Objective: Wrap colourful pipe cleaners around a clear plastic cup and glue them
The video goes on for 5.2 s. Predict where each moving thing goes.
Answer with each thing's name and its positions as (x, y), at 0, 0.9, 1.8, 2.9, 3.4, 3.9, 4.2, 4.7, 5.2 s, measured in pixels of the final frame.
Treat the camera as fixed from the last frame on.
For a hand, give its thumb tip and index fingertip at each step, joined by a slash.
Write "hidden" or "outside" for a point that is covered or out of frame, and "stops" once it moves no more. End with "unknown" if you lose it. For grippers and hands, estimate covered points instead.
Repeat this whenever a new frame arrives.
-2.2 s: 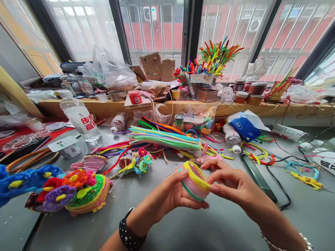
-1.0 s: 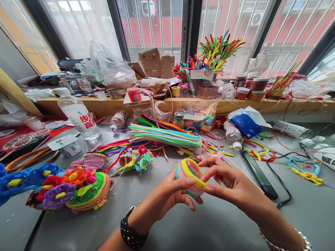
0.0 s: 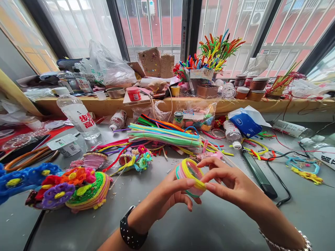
left hand: (196, 182)/(199, 168) (196, 182)/(202, 174) (196, 182)/(202, 176) (196, 182)/(202, 178) (196, 183)/(202, 178) (195, 181)/(201, 175) (193, 181)/(202, 174) (192, 182)/(203, 176) (193, 183)/(202, 178)
right hand: (204, 186)/(201, 189) (204, 188)/(200, 190) (204, 189)/(203, 194) (205, 189)/(202, 193) (205, 188)/(202, 192) (205, 188)/(202, 191) (208, 193)/(201, 189) (209, 196)/(202, 195) (209, 193)/(202, 194)

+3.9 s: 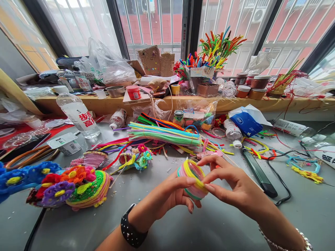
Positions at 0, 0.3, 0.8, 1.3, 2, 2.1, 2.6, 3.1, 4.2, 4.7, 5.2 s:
plastic cup wrapped in colourful pipe cleaners: (193, 179) (193, 178) (193, 179) (193, 178) (193, 179) (193, 178) (188, 170) (191, 172) (192, 171) (193, 172) (197, 173)
left hand: (195, 180)/(201, 174) (193, 180)/(202, 173) (192, 181)/(203, 174) (193, 182)/(202, 176) (194, 182)/(203, 176) (193, 180)/(203, 175) (199, 186)/(186, 152) (195, 188)/(188, 153) (199, 185)/(191, 152) (197, 184)/(190, 153) (193, 183)/(192, 155)
right hand: (205, 187)/(202, 190) (208, 192)/(201, 188) (209, 195)/(202, 194) (210, 192)/(202, 193) (211, 191)/(201, 193) (210, 191)/(200, 193) (208, 175)/(199, 173) (199, 180)/(195, 182) (200, 179)/(194, 180) (203, 183)/(194, 184) (209, 172)/(202, 179)

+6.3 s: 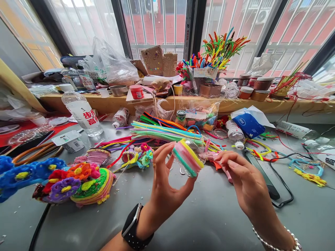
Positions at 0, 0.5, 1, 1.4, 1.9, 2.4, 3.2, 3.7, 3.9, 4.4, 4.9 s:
plastic cup wrapped in colourful pipe cleaners: (188, 158) (191, 161) (191, 162) (196, 163) (188, 159) (185, 155) (188, 172) (197, 165) (201, 170) (202, 166) (194, 164)
left hand: (193, 176)/(176, 147) (188, 173)/(191, 159) (188, 174)/(195, 165) (189, 177)/(206, 176) (180, 161)/(181, 143) (171, 148)/(185, 145) (168, 156)/(195, 158) (201, 184)/(190, 153) (202, 187)/(202, 164) (207, 197)/(200, 162) (200, 176)/(190, 147)
right hand: (230, 161)/(223, 166) (223, 162)/(219, 164) (222, 161)/(216, 164) (223, 160)/(217, 164) (229, 156)/(223, 163) (230, 157)/(229, 167) (219, 161)/(214, 163) (230, 157)/(224, 173) (224, 163)/(213, 165) (219, 165)/(217, 174) (209, 172)/(207, 179)

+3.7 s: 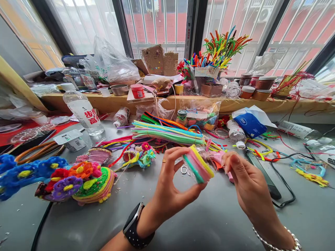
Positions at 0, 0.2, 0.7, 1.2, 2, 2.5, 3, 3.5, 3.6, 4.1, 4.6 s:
left hand: (203, 184)/(191, 152) (203, 186)/(203, 164) (208, 197)/(201, 161) (202, 176)/(191, 146) (205, 186)/(197, 152) (206, 187)/(197, 152) (205, 187)/(197, 152) (208, 192)/(193, 150) (208, 193)/(194, 151) (203, 185)/(192, 150) (202, 185)/(191, 151)
right hand: (232, 156)/(226, 173) (226, 163)/(215, 165) (221, 165)/(218, 174) (211, 172)/(208, 178) (212, 170)/(204, 177) (212, 170)/(206, 178) (212, 171)/(206, 178) (211, 174)/(206, 180) (211, 174)/(206, 181) (207, 173)/(201, 179) (206, 172)/(200, 178)

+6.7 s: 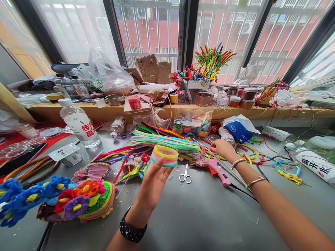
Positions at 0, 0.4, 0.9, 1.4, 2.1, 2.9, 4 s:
plastic cup wrapped in colourful pipe cleaners: (164, 157) (169, 160) (165, 161) (159, 158) (169, 164) stops
pale pink pipe cleaner: (222, 163) (213, 147) (221, 173) (215, 160) (199, 162) (197, 168) (204, 171)
left hand: (163, 156)/(163, 146) (170, 163)/(169, 149) (157, 154)/(164, 150) (155, 152)/(162, 148) (165, 159)/(171, 154) (164, 160)/(171, 155) (170, 161)/(172, 154)
right hand: (208, 146)/(208, 143) (207, 145)/(208, 141) (222, 171)/(220, 174) (208, 159)/(207, 168) (197, 159)/(189, 155) (196, 166)/(190, 168) (193, 170)/(189, 171)

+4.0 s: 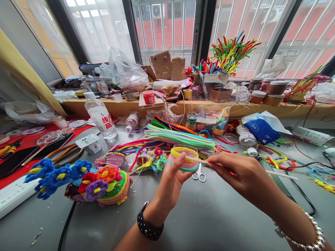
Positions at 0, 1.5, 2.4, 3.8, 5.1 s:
plastic cup wrapped in colourful pipe cleaners: (184, 160) (189, 162) (198, 178) hidden (197, 172)
pale pink pipe cleaner: (230, 166) (219, 167) (225, 177) (234, 213) (206, 167)
left hand: (187, 154)/(187, 148) (188, 156)/(193, 153) (180, 165)/(214, 165) unknown
right hand: (212, 166)/(207, 167) (212, 167)/(210, 168) (227, 176)/(225, 181) (230, 218)/(239, 202) (206, 160)/(202, 144)

